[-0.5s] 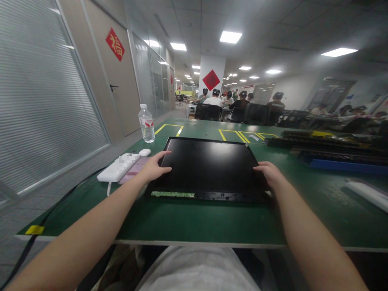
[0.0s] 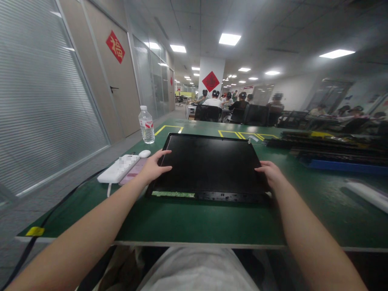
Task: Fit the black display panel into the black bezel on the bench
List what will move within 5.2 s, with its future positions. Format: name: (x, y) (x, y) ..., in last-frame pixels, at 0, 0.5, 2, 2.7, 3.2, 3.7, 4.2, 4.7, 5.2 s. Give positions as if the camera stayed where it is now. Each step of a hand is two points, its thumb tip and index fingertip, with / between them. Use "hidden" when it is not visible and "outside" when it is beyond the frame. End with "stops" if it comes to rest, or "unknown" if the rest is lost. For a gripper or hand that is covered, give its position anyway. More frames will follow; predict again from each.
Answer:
black display panel: (209, 163) (208, 163) (208, 164) (208, 164) (209, 164) (208, 168) (207, 170) stops
black bezel frame: (209, 167) (208, 166) (208, 167) (208, 168) (209, 167) (208, 171) (207, 174) stops
left hand: (172, 167)/(171, 151) (172, 168)/(172, 153) (170, 166)/(171, 155) (169, 166)/(171, 155) (169, 166)/(171, 156) (169, 168)/(171, 159) stops
right hand: (255, 169)/(259, 163) (255, 171)/(258, 163) (255, 171)/(258, 163) (254, 171)/(257, 163) (253, 170)/(257, 163) (255, 172)/(255, 166) (253, 174)/(252, 169) stops

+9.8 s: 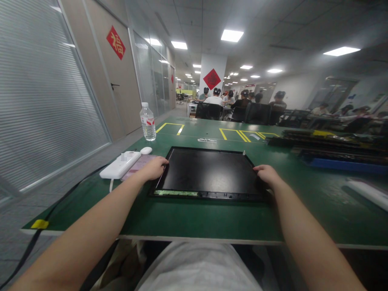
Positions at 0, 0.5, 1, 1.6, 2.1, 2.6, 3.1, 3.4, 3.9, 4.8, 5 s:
left hand: (163, 166)/(169, 165) (166, 168)/(168, 163) (170, 189)/(180, 171) (172, 187)/(182, 173) (173, 170)/(176, 166) (162, 169)/(173, 167) (162, 169)/(167, 169) (163, 169)/(171, 168) (163, 168)/(172, 162) (164, 168)/(172, 159) (165, 169)/(174, 156)

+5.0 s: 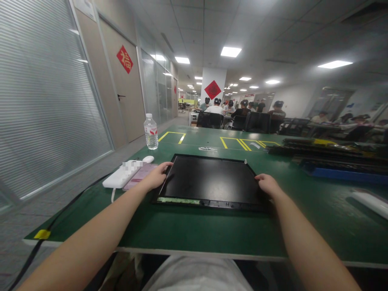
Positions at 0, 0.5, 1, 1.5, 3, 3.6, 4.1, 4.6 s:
black display panel: (210, 178) (210, 175) (208, 174) (210, 173) (216, 162) (260, 160) (273, 171) (272, 171)
left hand: (166, 178)/(175, 165) (169, 171)/(170, 160) (174, 170)/(170, 161) (173, 171)/(175, 165) unknown
right hand: (261, 184)/(253, 179) (261, 184)/(253, 179) (259, 184)/(253, 179) (259, 184)/(252, 179) (261, 163)/(255, 164) (290, 167)/(293, 166) (302, 172)/(309, 172) (296, 175)/(302, 174)

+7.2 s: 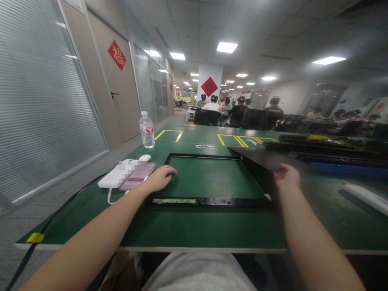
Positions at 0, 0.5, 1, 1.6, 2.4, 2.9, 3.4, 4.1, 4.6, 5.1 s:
black display panel: (262, 160) (244, 159) (222, 157) (215, 148) (212, 166) stops
left hand: (171, 176)/(178, 175) (172, 161)/(170, 158) (172, 164)/(171, 154) (171, 160)/(166, 148) (174, 170)/(169, 163) stops

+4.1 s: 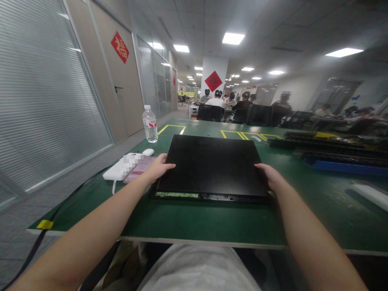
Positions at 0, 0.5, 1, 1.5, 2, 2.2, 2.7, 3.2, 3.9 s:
right hand: (253, 166)/(250, 167) (250, 168)/(251, 169) (247, 170)/(249, 168) stops

